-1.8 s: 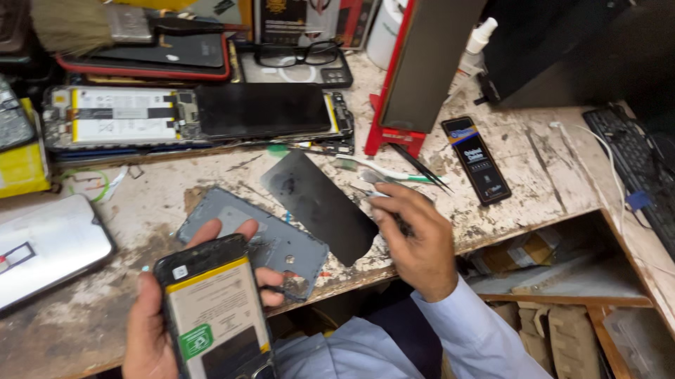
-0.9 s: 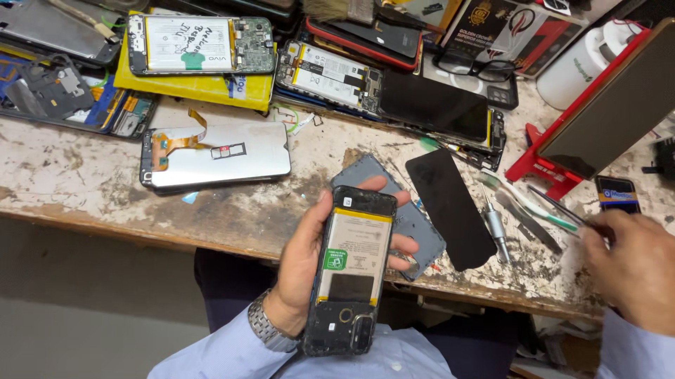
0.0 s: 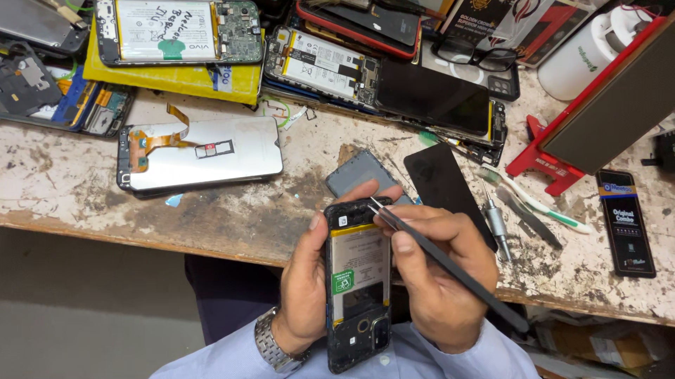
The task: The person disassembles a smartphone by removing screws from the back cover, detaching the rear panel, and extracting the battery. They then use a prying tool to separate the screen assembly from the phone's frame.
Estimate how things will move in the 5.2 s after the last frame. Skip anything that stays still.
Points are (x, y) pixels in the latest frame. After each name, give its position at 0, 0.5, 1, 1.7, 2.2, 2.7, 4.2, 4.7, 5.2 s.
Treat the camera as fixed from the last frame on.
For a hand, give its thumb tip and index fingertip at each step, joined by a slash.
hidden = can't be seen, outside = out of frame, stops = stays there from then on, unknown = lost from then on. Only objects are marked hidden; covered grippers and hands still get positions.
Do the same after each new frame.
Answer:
black tweezers: (448, 265) (442, 259) (425, 269) (395, 289) (450, 234) (454, 203) (458, 219) (464, 222) (467, 218)
left hand: (314, 213)/(376, 185) (318, 214)/(379, 186) (320, 211)/(377, 184) (319, 214)/(377, 187) (318, 213)/(378, 189) (322, 219)/(383, 196) (323, 221)/(386, 200) stops
right hand: (402, 235)/(408, 230) (392, 230)/(399, 228) (375, 232)/(388, 226) (362, 242)/(380, 237) (396, 223)/(399, 222) (403, 211)/(405, 212) (404, 222)/(410, 227) (405, 221)/(407, 223) (405, 224)/(412, 227)

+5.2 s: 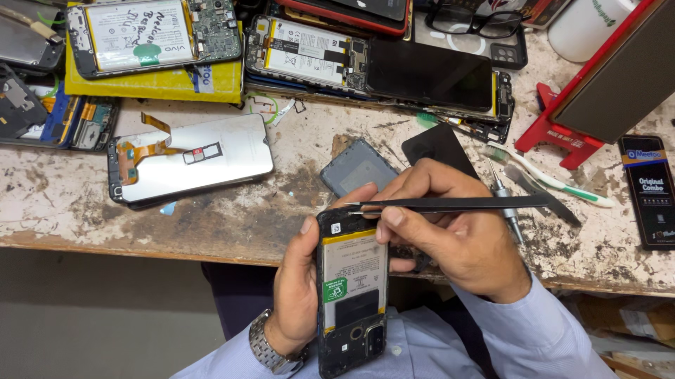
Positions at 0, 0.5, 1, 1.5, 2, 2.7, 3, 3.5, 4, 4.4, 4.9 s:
smartphone with exposed battery: (353, 286) (352, 286) (351, 287) (346, 275) (345, 282) (347, 266) (344, 265) (333, 258) (342, 269) stops
black tweezers: (451, 204) (447, 207) (449, 221) (566, 182) (507, 183) (506, 193) stops
silver precision screwdriver: (504, 197) (504, 197) (504, 197) (504, 197) (504, 197) (418, 251) (407, 267) (446, 225) (481, 211) (420, 218) (412, 216)
left hand: (307, 217)/(374, 190) (306, 217)/(372, 190) (304, 216)/(370, 189) (293, 205)/(363, 175) (297, 202)/(367, 173) (297, 189)/(366, 158) (292, 187)/(355, 157) (269, 181)/(344, 149) (298, 185)/(359, 150) (302, 188)/(364, 153) (303, 188)/(365, 154)
right hand: (393, 213)/(400, 216) (391, 214)/(399, 216) (384, 218)/(397, 226) (520, 207)/(544, 167) (520, 195)/(532, 179) (435, 262)/(438, 231) (407, 261)/(404, 239) (455, 238)/(432, 228) (458, 216)/(476, 193) (404, 225)/(446, 200) (399, 225)/(438, 205)

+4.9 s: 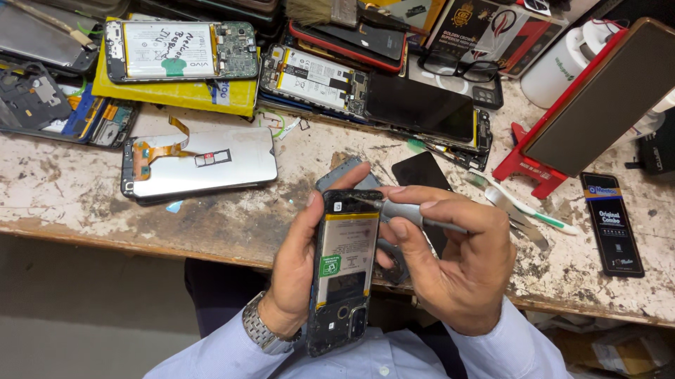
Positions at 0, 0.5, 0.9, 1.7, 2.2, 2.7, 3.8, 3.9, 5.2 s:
smartphone with exposed battery: (345, 272) (346, 275) (345, 274) (349, 276) (350, 276) (348, 275) (356, 304) (352, 301) (435, 192)
silver precision screwdriver: (411, 214) (401, 216) (394, 215) (413, 214) (414, 218) (412, 217) (426, 233) (434, 234) (495, 197)
left hand: (311, 192)/(368, 166) (326, 201)/(380, 175) (320, 196)/(376, 174) (327, 200)/(379, 179) (329, 202)/(380, 177) (324, 199)/(378, 177) (333, 222)/(394, 213) (328, 220)/(388, 212) (451, 179)/(434, 102)
right hand: (398, 227)/(433, 209) (412, 223)/(426, 209) (402, 223)/(399, 198) (413, 214)/(419, 177) (416, 220)/(424, 190) (415, 228)/(419, 192) (436, 256)/(434, 232) (441, 257)/(440, 233) (419, 287)/(428, 216)

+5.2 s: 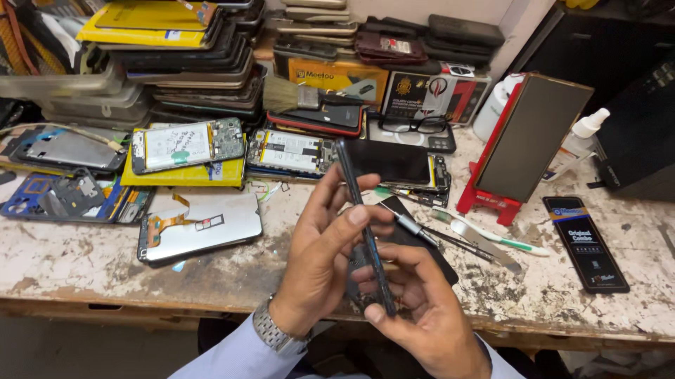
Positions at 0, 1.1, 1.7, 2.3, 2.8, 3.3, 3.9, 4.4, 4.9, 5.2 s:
smartphone with exposed battery: (365, 227) (409, 243) (397, 211) (319, 205) (319, 216) (323, 218) (329, 223) stops
left hand: (358, 213)/(354, 162) (386, 274)/(426, 196) (385, 231)/(396, 162) (343, 220)/(294, 171) (359, 233)/(296, 177) (364, 234)/(303, 178) (374, 239)/(310, 179) (378, 243)/(314, 184) (382, 253)/(313, 184) (360, 256)/(324, 180)
right hand: (367, 310)/(372, 250) (456, 234)/(450, 191) (434, 248)/(437, 225) (389, 256)/(376, 233) (372, 253)/(368, 220) (376, 249)/(379, 222) (371, 220)/(374, 188) (363, 218)/(370, 194) (366, 224)/(380, 200) (353, 236)/(366, 202)

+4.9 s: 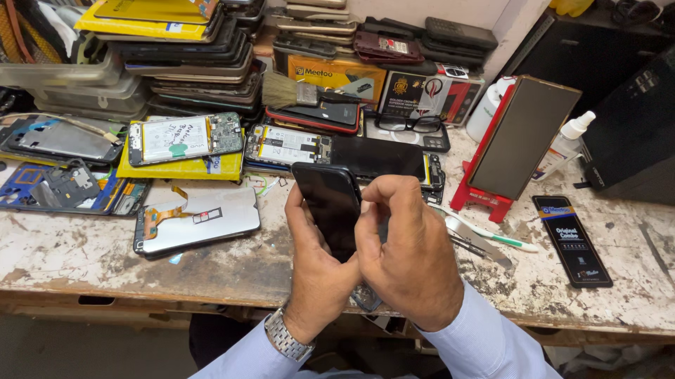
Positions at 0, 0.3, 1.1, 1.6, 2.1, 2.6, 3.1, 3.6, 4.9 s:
smartphone with exposed battery: (332, 214) (329, 212) (302, 239) (293, 265) (300, 274) (307, 273) (308, 274) (315, 276) (310, 272)
silver precision screwdriver: hidden hidden hidden (404, 218) (411, 215) (379, 231) (362, 229) (368, 221) (352, 220)
left hand: (379, 242)/(311, 175) (358, 244)/(322, 171) (258, 250)/(340, 166) (254, 242)/(338, 257) (270, 250)/(342, 292) (284, 247)/(352, 274) (287, 252)/(349, 263) (293, 259)/(353, 270) (285, 252)/(359, 259)
right hand: (364, 212)/(378, 188) (352, 222)/(365, 189) (356, 231)/(356, 213) (429, 242)/(433, 224) (417, 223)/(425, 213) (392, 239)/(392, 223) (374, 240)/(373, 222) (357, 238)/(363, 197) (368, 237)/(358, 224)

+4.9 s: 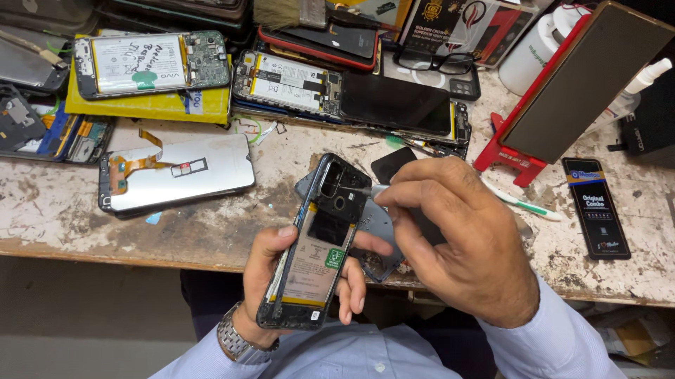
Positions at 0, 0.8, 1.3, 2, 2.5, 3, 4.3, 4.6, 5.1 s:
smartphone with exposed battery: (315, 242) (329, 215) (364, 171) (376, 166) (369, 163) (304, 200) (312, 233) (315, 236) (322, 242)
silver precision screwdriver: (380, 193) (412, 198) (450, 194) hidden hidden (432, 171) (415, 182) (376, 191) (372, 194)
left hand: (286, 218)/(373, 229) (320, 211)/(345, 152) (397, 213)/(332, 110) (413, 209)/(337, 103) (403, 210)/(343, 97) (264, 198)/(341, 133) (279, 219)/(363, 194) (282, 221)/(364, 198) (297, 233)/(361, 197)
right hand: (395, 211)/(387, 197) (412, 207)/(424, 192) (411, 169)/(411, 100) (430, 168)/(439, 103) (415, 169)/(426, 106) (435, 185)/(443, 164) (425, 194)/(432, 175) (392, 202)/(389, 180) (379, 204)/(384, 182)

